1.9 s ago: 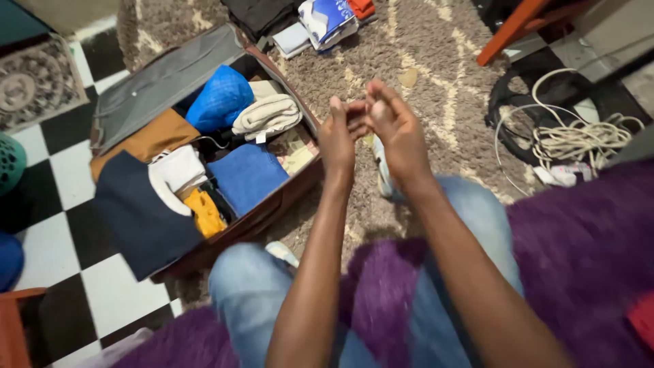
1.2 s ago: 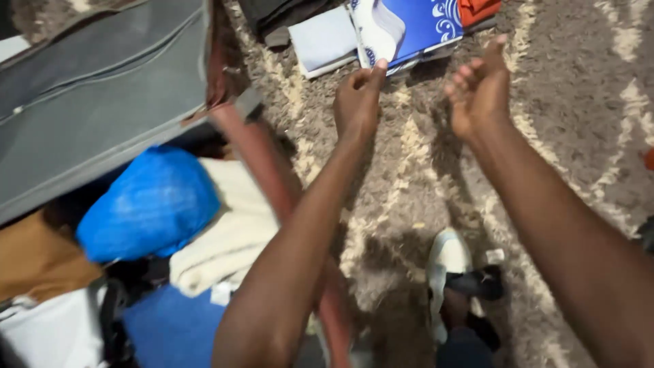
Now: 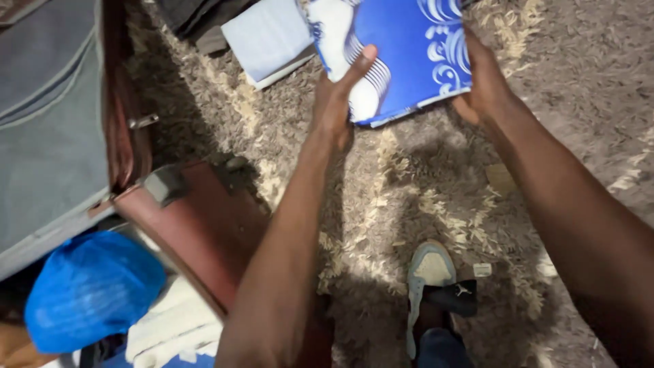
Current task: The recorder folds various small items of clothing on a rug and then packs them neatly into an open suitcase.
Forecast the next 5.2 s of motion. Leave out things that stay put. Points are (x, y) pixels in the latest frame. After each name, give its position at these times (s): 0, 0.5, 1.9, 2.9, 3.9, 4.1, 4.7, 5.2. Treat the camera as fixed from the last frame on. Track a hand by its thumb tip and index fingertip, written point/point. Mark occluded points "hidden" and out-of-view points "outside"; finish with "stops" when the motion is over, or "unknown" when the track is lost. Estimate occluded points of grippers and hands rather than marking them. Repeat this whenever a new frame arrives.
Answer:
blue and white swirl-patterned cloth: (396, 53) (447, 130) outside outside outside outside outside outside
left hand: (371, 60)/(345, 54) (402, 119)/(408, 108) outside outside outside outside outside outside
right hand: (459, 23)/(430, 22) (519, 88)/(489, 95) outside outside outside outside outside outside

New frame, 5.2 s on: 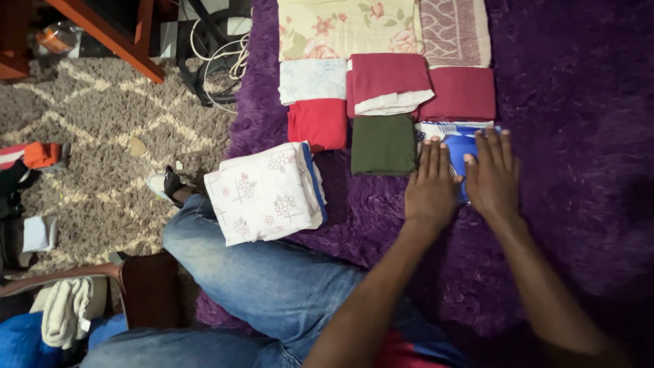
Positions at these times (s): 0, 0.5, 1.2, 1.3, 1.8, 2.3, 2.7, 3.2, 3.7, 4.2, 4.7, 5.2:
blue and white swirl-patterned cloth: (459, 158) (446, 173) stops
white cloth with small flower print: (262, 193) (262, 193) (259, 203) (259, 202) (259, 209) (318, 190) (391, 167) (398, 150) (396, 149) (409, 132) (482, 104) (484, 114)
bright red folded cloth: (318, 123) (318, 123) (318, 123) (318, 123) (318, 123) (318, 123) (318, 123) (320, 130) (320, 132) (305, 115) (371, 190) (377, 198)
left hand: (459, 176)/(440, 143) (385, 202)/(374, 179) (221, 214)/(205, 207) (220, 215)/(206, 207) (227, 214)/(213, 207) (225, 146)/(224, 142) (303, 116)/(294, 126) (315, 129)/(292, 122) (312, 129)/(304, 125) (300, 115)/(291, 96) (357, 170)/(358, 161) (364, 177)/(364, 177)
right hand: (467, 161)/(480, 136) (412, 176)/(425, 149) (278, 208)/(295, 169) (278, 205)/(297, 179) (267, 217)/(278, 193) (339, 184)/(334, 165) (413, 169)/(409, 147) (418, 154)/(419, 130) (416, 153)/(417, 130) (428, 145)/(431, 115) (508, 127)/(509, 91) (514, 136)/(514, 106)

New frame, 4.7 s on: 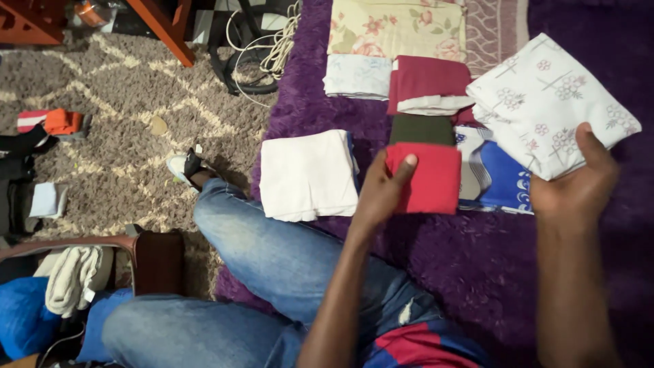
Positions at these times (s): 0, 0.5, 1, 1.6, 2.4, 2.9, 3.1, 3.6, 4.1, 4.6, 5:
white cloth with small flower print: (550, 105) (552, 118) (516, 126) (543, 130) (433, 127) (426, 106) (426, 103) (415, 92) (371, 99) (353, 118) (340, 117)
bright red folded cloth: (423, 179) (422, 192) (425, 199) (424, 199) (364, 210) stops
plain white folded cloth: (309, 176) (309, 176) (309, 176) (309, 176) (309, 176) (304, 178) (310, 177) (320, 193) (278, 203) (278, 190) (279, 189)
left hand: (412, 157)/(410, 149) (410, 167)/(407, 169) (440, 195)/(423, 172) (425, 188)/(393, 172) (285, 151)/(244, 149) (284, 163)/(282, 166) (283, 163)/(280, 161) (306, 187)/(276, 165) (244, 201)/(251, 174) (240, 194)/(253, 172) (237, 193)/(251, 172)
right hand: (583, 128)/(582, 95) (585, 139)/(584, 111) (548, 142)/(547, 111) (575, 150)/(574, 121) (473, 138)/(459, 113) (465, 117)/(456, 92) (464, 114)/(454, 90) (453, 99)/(444, 77) (403, 96)/(392, 80) (373, 115)/(396, 93) (334, 117)/(338, 88)

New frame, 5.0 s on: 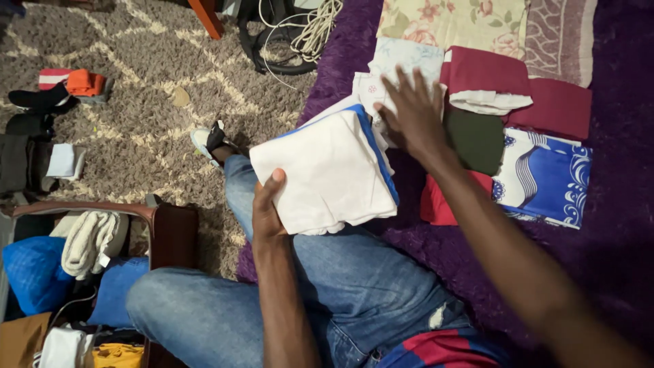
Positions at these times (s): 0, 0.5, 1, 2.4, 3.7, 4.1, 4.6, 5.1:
plain white folded cloth: (323, 173) (362, 176) (432, 204) (429, 120) (403, 103) stops
plain blue folded cloth: (374, 146) (419, 163) (367, 171) (462, 208) (475, 182) (461, 188) (455, 193) (433, 127)
left hand: (278, 173)/(289, 153) (318, 165)/(332, 153) (402, 181)/(389, 162) (385, 76)/(385, 58) (415, 92)/(408, 76) (446, 161)/(420, 121) (448, 160)/(430, 140) (414, 90)/(403, 75)
right hand: (378, 106)/(387, 75) (443, 137)/(401, 137) (504, 176)/(455, 170) (530, 194)/(504, 191) (549, 174)/(508, 173) (525, 165)/(497, 156) (505, 170)/(480, 163) (527, 168)/(498, 146)

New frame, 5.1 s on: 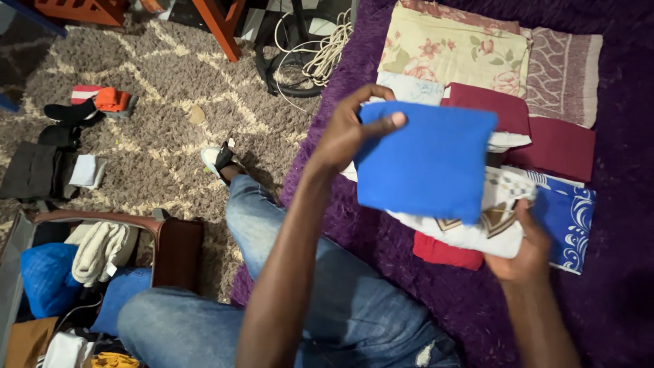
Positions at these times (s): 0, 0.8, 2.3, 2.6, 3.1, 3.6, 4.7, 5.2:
plain white folded cloth: (350, 169) (350, 169) (350, 169) (350, 169) (350, 169) (350, 169) (350, 169) (367, 142)
plain blue folded cloth: (424, 159) (389, 156) (393, 134) (392, 137) (422, 88) (419, 5) (411, 29) (411, 29)
white shirt with brown collar: (478, 217) (507, 196) (477, 199) (457, 218) (442, 228) stops
left hand: (405, 123)/(396, 107) (377, 125)/(375, 112) (384, 111)/(374, 81) (388, 117)/(370, 84) (431, 63)/(412, 62) (389, 8)/(374, 25) (362, 87)/(360, 87) (371, 150)/(337, 108)
right hand: (524, 203)/(496, 178) (570, 199)/(536, 163) (536, 190)/(506, 165) (490, 196)/(480, 185) (455, 159)/(418, 180) outside (431, 72)/(437, 59) (385, 149)/(392, 122)

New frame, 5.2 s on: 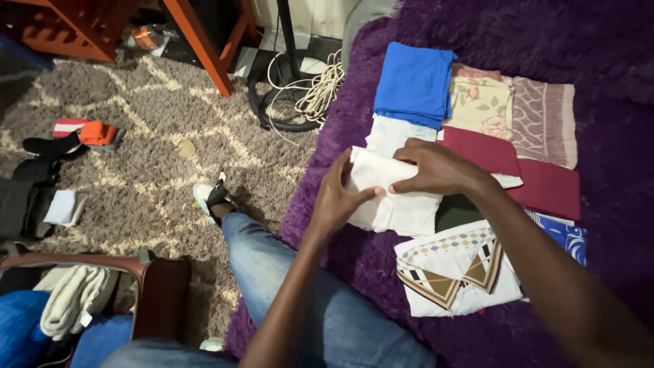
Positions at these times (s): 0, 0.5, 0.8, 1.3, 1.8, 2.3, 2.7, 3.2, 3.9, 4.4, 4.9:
white cloth with small flower print: hidden (397, 181) (397, 181) (397, 181) (397, 181) (402, 186) (384, 183) (391, 182) stops
plain white folded cloth: (393, 192) (450, 134) (501, 89) (495, 95) (477, 93) (486, 97) stops
white shirt with brown collar: (458, 269) (458, 269) (458, 269) (458, 269) (458, 269) (458, 269) (458, 269) (455, 267) (450, 264) (450, 231) (427, 96)
left hand: (381, 192)/(348, 149) (404, 150)/(406, 138) (472, 76)/(462, 79) (461, 116)/(476, 83) (462, 131)/(467, 114) (360, 173)/(352, 174) (370, 181)/(342, 159) (441, 280)/(423, 233) (431, 288)/(419, 251) (440, 252)/(428, 200) (427, 107)/(399, 78)
right hand: (394, 191)/(399, 165) (469, 151)/(465, 122) (524, 92)/(525, 78) (504, 114)/(523, 103) (477, 135)/(480, 99) (430, 197)/(436, 202) (394, 210)/(422, 181) (481, 244)/(496, 233) (478, 255)/(472, 242) (510, 175)/(475, 176) (443, 92)/(442, 82)

